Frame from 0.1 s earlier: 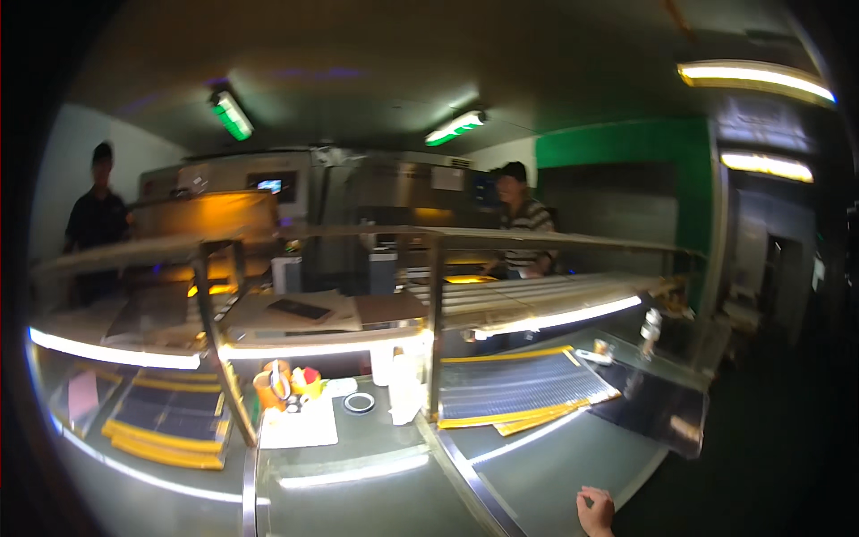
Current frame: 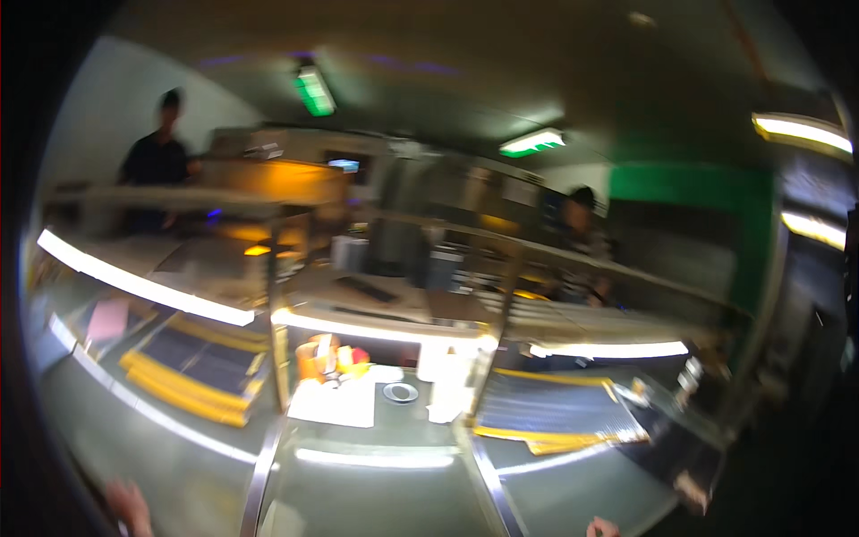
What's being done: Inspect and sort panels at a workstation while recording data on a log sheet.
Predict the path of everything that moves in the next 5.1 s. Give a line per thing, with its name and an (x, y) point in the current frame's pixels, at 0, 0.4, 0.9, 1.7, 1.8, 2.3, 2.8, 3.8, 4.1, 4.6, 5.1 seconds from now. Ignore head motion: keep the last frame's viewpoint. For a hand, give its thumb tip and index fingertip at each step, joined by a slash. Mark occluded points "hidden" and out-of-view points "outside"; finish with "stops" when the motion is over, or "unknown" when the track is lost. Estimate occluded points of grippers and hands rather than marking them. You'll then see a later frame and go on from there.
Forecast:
pale blue copper-edged panel: hidden hidden (203, 265) (203, 265) (203, 265) (193, 261) (191, 276) (181, 518) (185, 491) hidden hidden
transparent film with black printed marks: hidden hidden hidden hidden hidden (194, 260) (192, 276) (181, 516) (183, 487) hidden hidden
right hand: (594, 527)/(597, 521) (600, 524)/(603, 521) (604, 525)/(606, 522) (622, 527)/(623, 524) (618, 527)/(621, 523) (615, 528)/(622, 526) (613, 521)/(618, 517) (604, 518)/(607, 514) (606, 523)/(606, 523) outside unknown

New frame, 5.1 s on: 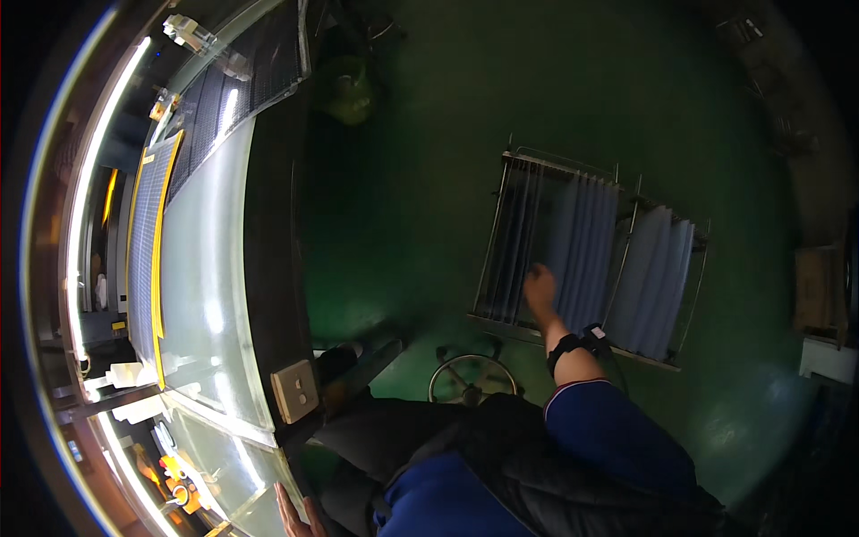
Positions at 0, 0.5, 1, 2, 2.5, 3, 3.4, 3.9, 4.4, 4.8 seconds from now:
pale blue copper-edged panel: hidden (546, 233) (565, 232) (79, 221) (227, 494) (250, 509) (250, 507) (265, 488) (247, 526) (264, 512)
left hand: (309, 503)/(283, 490) (314, 502)/(283, 487) (315, 495)/(279, 480) (317, 516)/(302, 510) outside outside outside outside outside outside
right hand: (528, 274)/(533, 265) (549, 275)/(556, 274) (563, 267)/(569, 269) (143, 253)/(154, 199) (271, 499)/(267, 496) (291, 520)/(294, 523) (288, 516)/(293, 521) (309, 499)/(308, 495) (252, 519)/(244, 508) (213, 433)/(208, 427)

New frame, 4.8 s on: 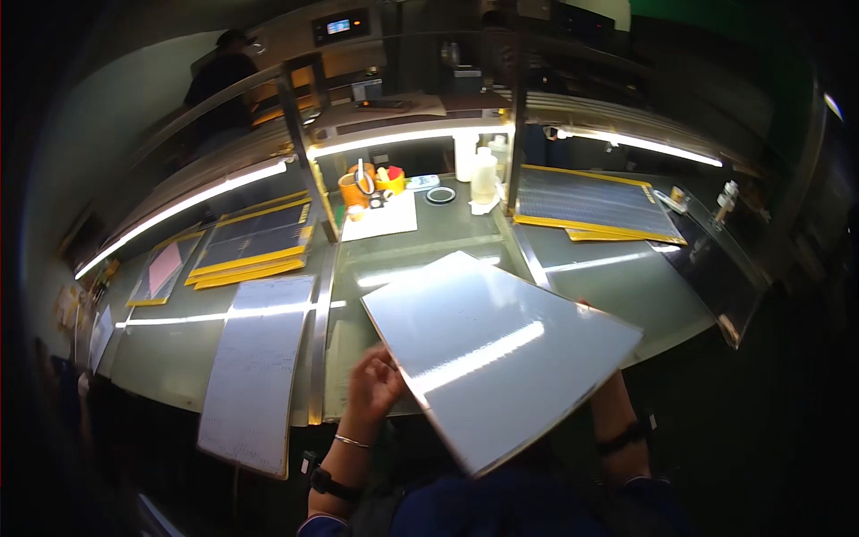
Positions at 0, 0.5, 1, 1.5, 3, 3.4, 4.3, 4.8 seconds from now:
pale blue copper-edged panel: (490, 352) (450, 325) (452, 323) (460, 325) hidden hidden hidden hidden
left hand: (371, 344)/(400, 336) (475, 384)/(492, 391) (367, 405)/(363, 395) (366, 399)/(348, 386) (325, 467)/(319, 453) (320, 464)/(312, 455) (245, 431)/(241, 424) (248, 416)/(243, 408)
right hand: (589, 325)/(576, 312) (590, 346)/(576, 347) (595, 353)/(587, 365) (545, 343)/(545, 339) (314, 339)/(313, 331) (314, 351)/(313, 335) (319, 375)/(306, 347) (308, 356)/(305, 349)

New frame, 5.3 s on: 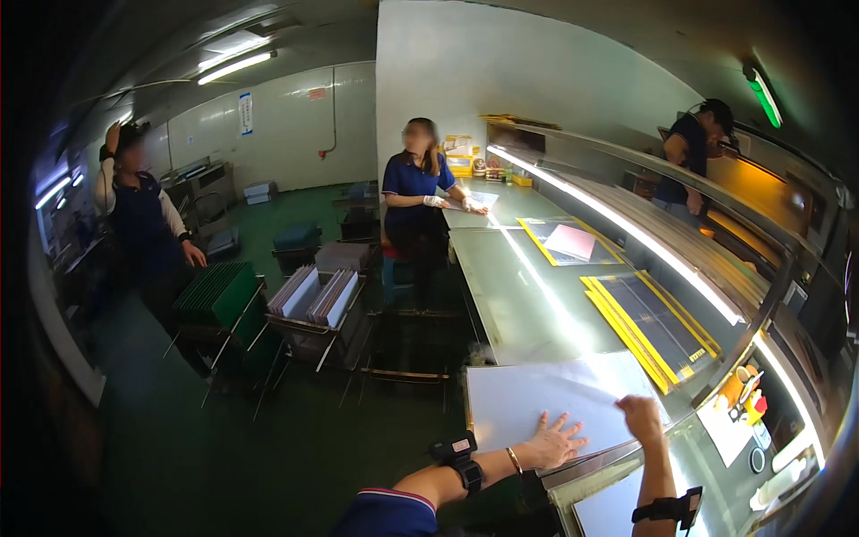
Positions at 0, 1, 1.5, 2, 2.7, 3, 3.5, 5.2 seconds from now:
transparent film with black printed marks: (570, 393) (670, 265) (598, 360) (618, 345) (696, 273) (695, 282) (682, 501) outside
left hand: (574, 454)/(584, 440) (571, 450)/(587, 437) (590, 443)/(597, 426) (592, 438)/(601, 423) (590, 437)/(597, 424) (592, 430)/(599, 417) (588, 428)/(594, 412) (588, 496)/(611, 488)
right hand: (623, 401)/(623, 402) (735, 324)/(731, 322) (672, 362)/(672, 364) (698, 337)/(697, 333) (780, 275)/(781, 268) (786, 290)/(785, 280) (773, 509)/(776, 501) unknown

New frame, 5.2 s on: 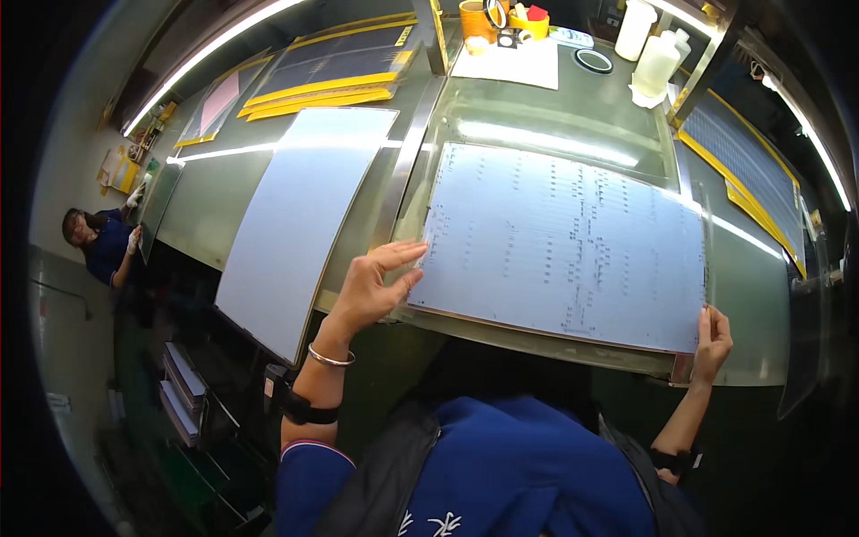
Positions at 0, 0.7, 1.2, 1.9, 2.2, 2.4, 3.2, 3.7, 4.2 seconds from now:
transparent film with black printed marks: (564, 246) (561, 242) (562, 241) (569, 252) (581, 254) (581, 253) (581, 254) (574, 248) (560, 247)
left hand: (413, 275)/(424, 243) (411, 299)/(434, 253) (412, 300)/(435, 255) (399, 304)/(422, 258) (403, 305)/(425, 261) (403, 305)/(424, 261) (404, 304)/(425, 262) (415, 298)/(425, 265) (464, 180)/(458, 154)
right hand: (705, 312)/(706, 306) (712, 317)/(710, 311) (712, 317)/(710, 312) (730, 268)/(724, 241) (693, 232)/(698, 211) (692, 226)/(695, 206) (690, 227)/(692, 210) (684, 226)/(694, 212) (682, 224)/(694, 210)

